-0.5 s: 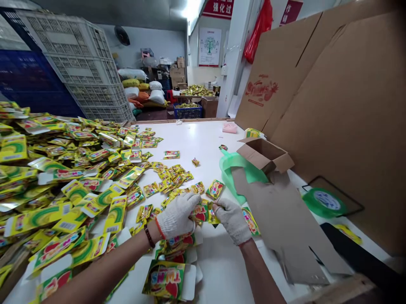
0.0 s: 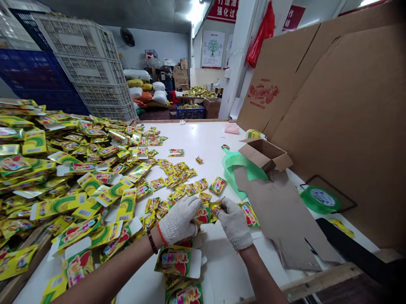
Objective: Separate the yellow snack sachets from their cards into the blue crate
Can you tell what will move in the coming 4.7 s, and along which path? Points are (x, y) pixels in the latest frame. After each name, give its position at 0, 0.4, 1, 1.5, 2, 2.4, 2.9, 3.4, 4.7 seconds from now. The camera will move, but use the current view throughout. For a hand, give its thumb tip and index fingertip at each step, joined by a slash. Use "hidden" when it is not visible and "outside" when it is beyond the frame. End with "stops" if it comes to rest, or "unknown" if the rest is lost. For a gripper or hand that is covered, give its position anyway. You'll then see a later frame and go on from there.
yellow-green snack box: (202, 214) (198, 214) (195, 221) (191, 204) (186, 226) stops
yellow-green snack box: (218, 185) (218, 185) (218, 185) (218, 185) (218, 185) (218, 185) (218, 185) (222, 183) (202, 209)
bunch of small yellow sachets: (215, 209) (210, 212) (203, 216) hidden hidden hidden hidden hidden hidden
bunch of small yellow sachets: hidden hidden hidden hidden (203, 196) (211, 201) (202, 210) (237, 197) (215, 209)
left hand: (191, 223)/(202, 209) (186, 224)/(198, 206) (184, 228)/(197, 212) (186, 211)/(194, 200) (138, 241)/(141, 243) (142, 223)/(146, 225) (200, 209)/(198, 203) (225, 186)/(220, 181) (193, 218)/(205, 202)
right hand: (216, 209)/(212, 204) (212, 211)/(211, 214) (205, 220)/(200, 222) (192, 207)/(188, 207) (204, 201)/(202, 195) (209, 204)/(211, 203) (203, 212)/(210, 213) (236, 195)/(236, 198) (213, 210)/(210, 207)

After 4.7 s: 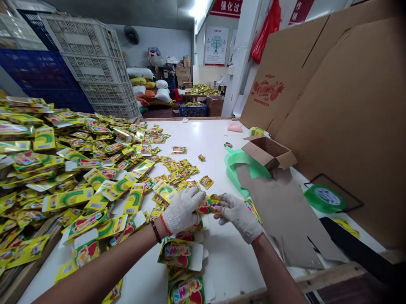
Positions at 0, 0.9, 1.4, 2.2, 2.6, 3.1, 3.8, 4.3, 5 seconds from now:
yellow-green snack box: (204, 205) (189, 204) stops
yellow-green snack box: (252, 209) (252, 209) (252, 209) (252, 209) (252, 209) (250, 220) (234, 235) (227, 238) (225, 243)
bunch of small yellow sachets: hidden hidden hidden (189, 209) (217, 211) (283, 237) (254, 234) (245, 236) hidden
left hand: (195, 213)/(206, 198) (148, 238)/(149, 239) (113, 256)/(124, 259) (184, 209)/(176, 208) (223, 217)/(220, 213) (248, 220)/(255, 214) (230, 245)/(233, 230) (219, 250)/(227, 231) (217, 255)/(228, 229)
right hand: (215, 206)/(212, 203) (191, 232)/(199, 238) (211, 184)/(211, 181) (197, 207)/(196, 208) (218, 214)/(216, 204) (283, 230)/(281, 235) (247, 227)/(245, 230) (242, 235)/(239, 228) (234, 262)/(222, 256)

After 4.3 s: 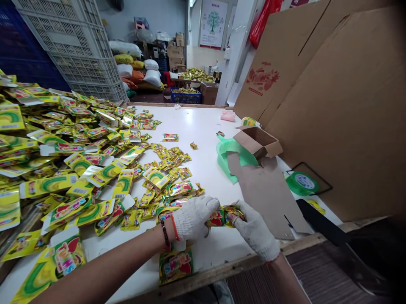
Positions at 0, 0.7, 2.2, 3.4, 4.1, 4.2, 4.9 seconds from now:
yellow-green snack box: (216, 218) (213, 222) outside hidden hidden hidden hidden
yellow-green snack box: (161, 241) (161, 241) (161, 241) (161, 241) (160, 269) (159, 281) outside
left hand: (207, 227)/(215, 211) (206, 232)/(217, 209) outside unknown
right hand: (229, 214)/(227, 209) (221, 236)/(210, 232) outside (168, 261)/(171, 255) (170, 251)/(170, 235) (168, 260)/(168, 249) outside

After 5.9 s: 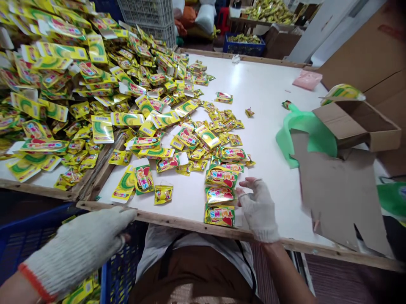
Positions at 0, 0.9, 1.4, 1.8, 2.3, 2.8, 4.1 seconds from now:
yellow-green snack box: (221, 177) (205, 256) (206, 255) (205, 258) (205, 259) (206, 265) hidden
left hand: (129, 221)/(144, 212) (203, 241)/(203, 239) (204, 248)/(206, 221) (201, 248)/(207, 229) (205, 245)/(205, 242) (207, 254)/(209, 250) (172, 215)/(183, 212)
right hand: (235, 191)/(240, 183) (217, 237)/(216, 239) (217, 235)/(210, 234) (217, 251)/(203, 236) (216, 242)/(211, 235) (216, 247)/(210, 246) (230, 195)/(233, 186)

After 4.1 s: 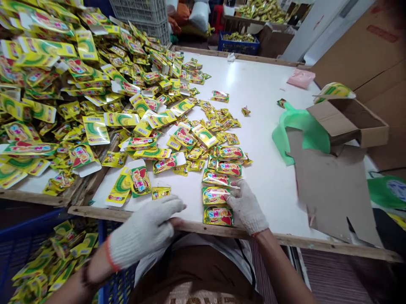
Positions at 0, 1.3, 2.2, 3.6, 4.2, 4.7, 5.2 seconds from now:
yellow-green snack box: (216, 196) (206, 262) hidden hidden hidden hidden hidden
yellow-green snack box: (216, 178) (216, 178) (212, 187) (207, 259) (205, 262) (203, 265) hidden
left hand: (170, 218)/(182, 214) (208, 253)/(208, 227) (156, 218)/(169, 214) (205, 249)/(205, 229) (201, 253)/(207, 245) (198, 255)/(203, 249) (128, 238)/(142, 232)
right hand: (228, 194)/(231, 185) (217, 241)/(209, 237) (229, 193)/(222, 187) (215, 236)/(207, 237) (215, 248)/(209, 243) (216, 255)/(209, 247) (235, 214)/(234, 208)

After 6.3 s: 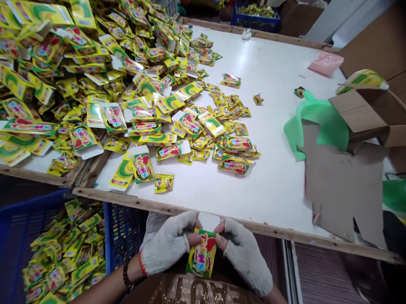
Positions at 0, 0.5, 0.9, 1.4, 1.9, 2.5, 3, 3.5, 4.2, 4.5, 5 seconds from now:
left hand: (202, 239)/(200, 234) (204, 240)/(203, 220) (204, 248)/(206, 225) (201, 243)/(203, 236) (203, 245)/(207, 230) (202, 251)/(208, 229) (201, 244)/(212, 245) (203, 245)/(211, 235) (203, 242)/(204, 237) (206, 233)/(204, 239) (204, 235)/(205, 233)
right hand: (216, 237)/(212, 231) (212, 227)/(204, 222) (215, 244)/(200, 241) (216, 242)/(209, 234) (219, 232)/(215, 234) (219, 241)/(209, 243) (220, 226)/(212, 231) (218, 240)/(204, 241) (217, 233)/(215, 235) (212, 241)/(207, 239) (213, 238)/(213, 239)

